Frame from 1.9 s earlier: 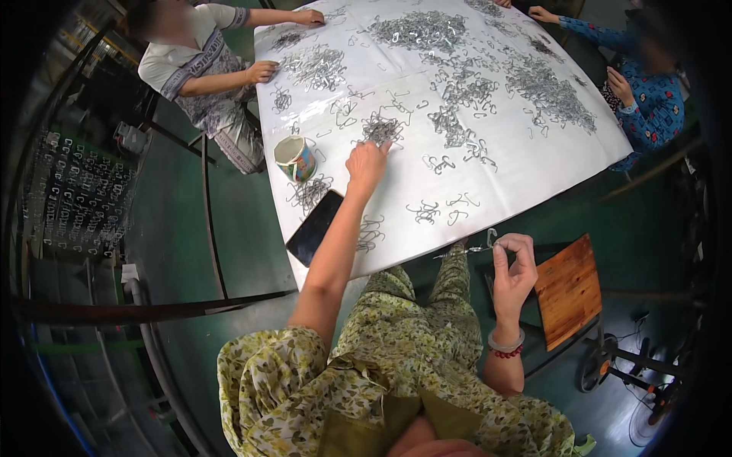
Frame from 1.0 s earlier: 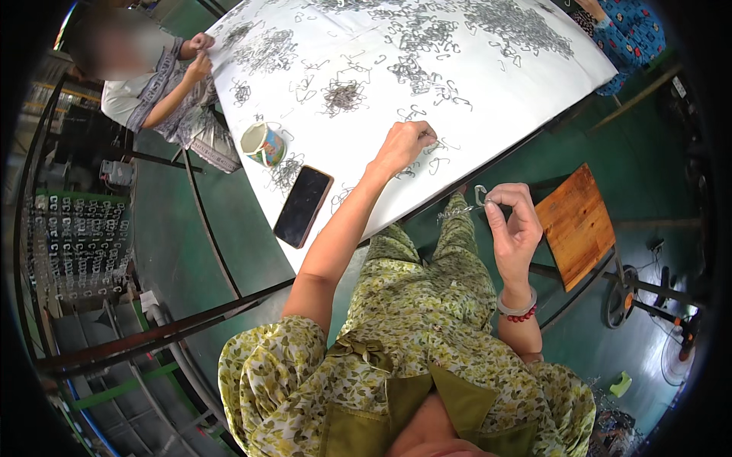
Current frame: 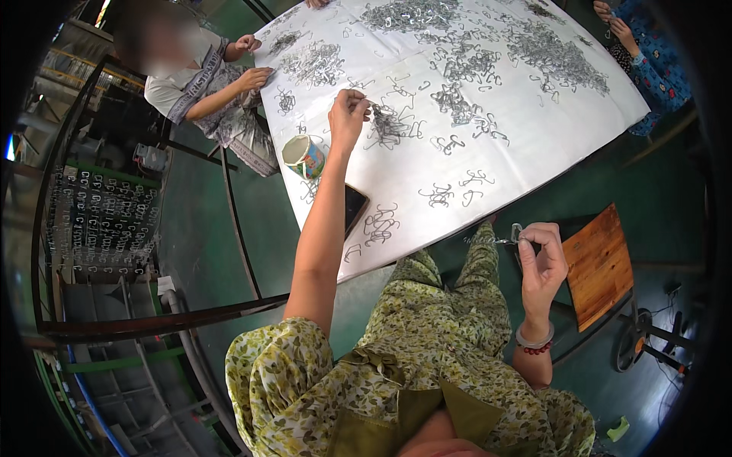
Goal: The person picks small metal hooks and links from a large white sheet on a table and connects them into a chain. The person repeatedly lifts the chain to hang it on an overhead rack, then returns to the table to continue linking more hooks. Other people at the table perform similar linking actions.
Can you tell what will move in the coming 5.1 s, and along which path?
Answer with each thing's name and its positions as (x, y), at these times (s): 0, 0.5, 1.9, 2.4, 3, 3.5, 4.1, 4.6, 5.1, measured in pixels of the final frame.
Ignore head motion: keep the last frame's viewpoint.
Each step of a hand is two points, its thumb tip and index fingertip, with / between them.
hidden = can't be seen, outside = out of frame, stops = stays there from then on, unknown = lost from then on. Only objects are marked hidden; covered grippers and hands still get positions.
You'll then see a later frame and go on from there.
chain of linked metal hooks: (496, 240) (500, 246) (499, 238) (498, 236) (499, 218) (503, 204) (488, 219) (489, 220) (488, 226)
left hand: (367, 105)/(364, 98) (376, 145)/(374, 144) (473, 220)/(472, 212) (497, 223)/(494, 219) (494, 226)/(492, 222) (502, 218)/(500, 209) (409, 135)/(406, 133) (399, 123)/(397, 120) (501, 200)/(500, 192)
right hand: (519, 240)/(524, 239) (513, 244)/(516, 244) (509, 242)/(509, 243) (499, 240)/(505, 234) (501, 137)/(503, 133) (514, 201)/(509, 193) (512, 205)/(516, 196) (517, 199)/(517, 186) (514, 203)/(514, 191)

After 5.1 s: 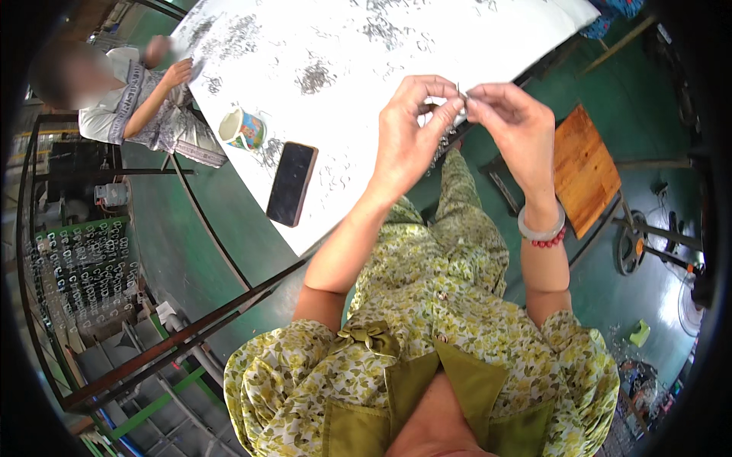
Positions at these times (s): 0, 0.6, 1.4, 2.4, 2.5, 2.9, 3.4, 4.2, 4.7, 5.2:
chain of linked metal hooks: (448, 135) (452, 123) (448, 112) (432, 133) (427, 137) (428, 138) (440, 136) (439, 152) (478, 117) (632, 240)
left hand: (455, 103)/(452, 96) (443, 122)/(444, 119) (442, 117)/(438, 110) (338, 66)/(335, 61) (331, 65)/(329, 63) (343, 73)/(342, 74) (321, 83)/(317, 83) (341, 103)/(343, 103) (471, 96)/(469, 83) (649, 117)/(654, 109)
right hand: (471, 103)/(468, 92) (415, 75)/(411, 65) (455, 92)/(424, 59) (454, 101)/(453, 93) (450, 103)/(449, 95) (452, 107)/(452, 100) (464, 107)/(465, 100) (468, 116)/(462, 105) (493, 111)/(490, 86) (671, 188)/(676, 175)

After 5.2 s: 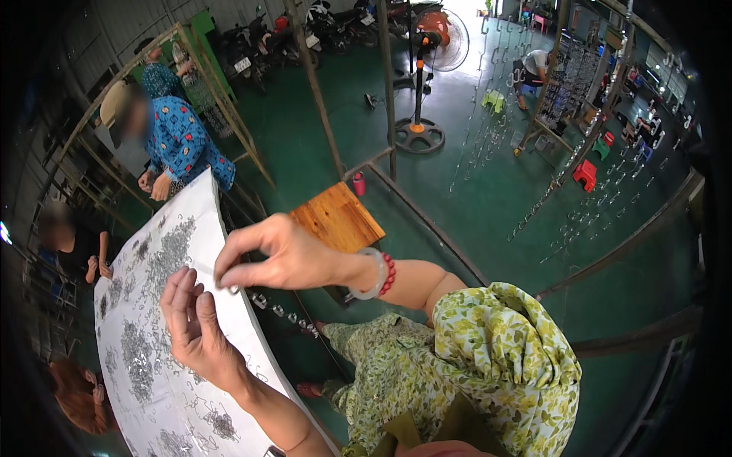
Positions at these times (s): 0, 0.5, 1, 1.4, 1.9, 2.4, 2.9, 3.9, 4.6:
chain of linked metal hooks: (278, 311) (428, 191) (491, 68) (507, 56) hidden hidden hidden hidden hidden
left hand: (207, 286)/(204, 275) (303, 338)/(303, 335) (298, 344)/(297, 338) (297, 344)/(297, 338) (300, 345)/(299, 338) (307, 351)/(304, 347) (234, 412)/(233, 412) (247, 398)/(246, 398) (250, 400)/(249, 397)
right hand: (236, 278)/(228, 270) (416, 48)/(407, 39) outside outside outside (407, 75)/(406, 64) (233, 327)/(227, 329) (248, 388)/(242, 387) (248, 390)/(236, 393)

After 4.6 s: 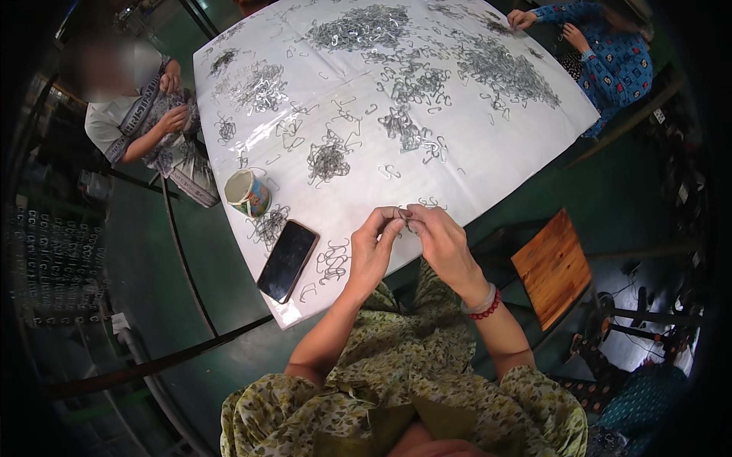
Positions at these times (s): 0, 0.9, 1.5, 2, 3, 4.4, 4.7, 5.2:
chain of linked metal hooks: (405, 217) (394, 222) (406, 233) (415, 233) (443, 236) (447, 253) stops
left hand: (400, 220)/(401, 215) (388, 219)/(390, 216) (398, 232)/(399, 228) (405, 235)/(406, 230) (438, 249)/(437, 241) (398, 220)/(399, 216) (438, 247)/(438, 242) (432, 255)/(431, 252)
right hand: (417, 222)/(414, 209) (438, 153)/(439, 152) (438, 162)/(434, 156) (441, 143)/(442, 138) (449, 238)/(450, 233) (455, 256)/(454, 254) (448, 260)/(448, 258) (440, 181)/(440, 177)

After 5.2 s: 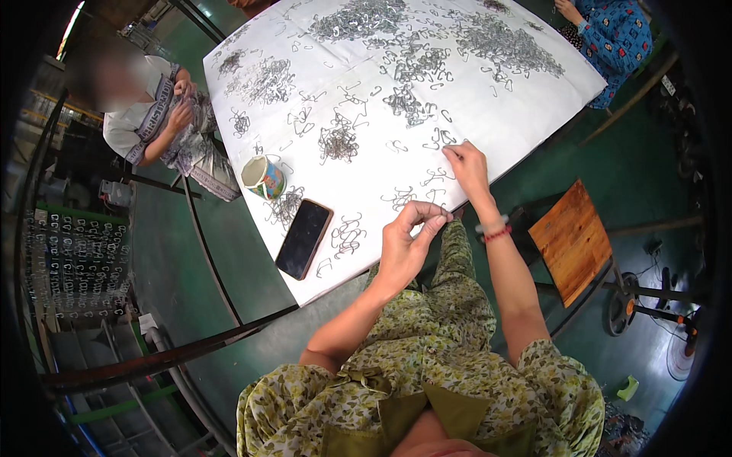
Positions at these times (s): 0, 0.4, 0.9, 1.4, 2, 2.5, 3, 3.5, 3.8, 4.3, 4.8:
chain of linked metal hooks: (450, 218) (447, 219) (464, 208) (465, 218) (460, 218) (459, 228) (455, 228) (467, 212) (462, 221) (468, 226) (458, 225)
left hand: (438, 219)/(437, 216) (440, 220)/(437, 216) (441, 210)/(436, 198) (325, 167)/(324, 167) (448, 220)/(445, 213) (451, 223)/(449, 218) (448, 228)/(446, 223) (462, 225)/(458, 212) (380, 169)/(372, 168) (333, 142)/(328, 141) (345, 148)/(343, 147)
right hand: (447, 153)/(447, 149) (439, 161)/(440, 157) (471, 206)/(472, 207) (481, 208)/(482, 209) (469, 223)/(470, 224) (480, 188)/(477, 183) (457, 144)/(456, 142) (476, 208)/(467, 187) (480, 208)/(483, 198) (484, 209)/(485, 202) (478, 213)/(477, 204)

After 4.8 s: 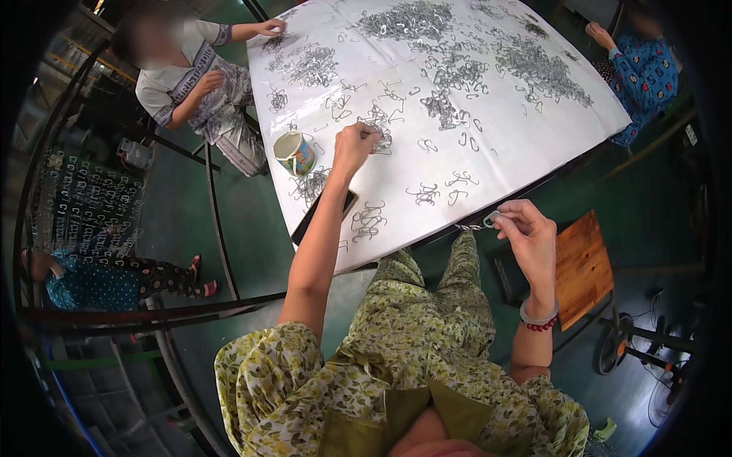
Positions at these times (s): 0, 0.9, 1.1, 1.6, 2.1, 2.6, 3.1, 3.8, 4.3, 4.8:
left hand: (378, 139)/(377, 138) (475, 214)/(473, 210) (476, 216)/(472, 212) (470, 220)/(465, 215) (456, 216)/(457, 201) (387, 155)/(384, 150) (379, 153)/(378, 149) (382, 122)/(380, 120) (370, 135)/(364, 128) (444, 178)/(446, 177)
right hand: (498, 217)/(498, 208) (497, 211)/(495, 201) (496, 159)/(496, 152) (474, 165)/(477, 162) (480, 219)/(487, 217) (483, 225)/(489, 223) (493, 228)/(498, 225) (515, 222)/(517, 221) (519, 219)/(519, 223) (497, 241)/(502, 239)

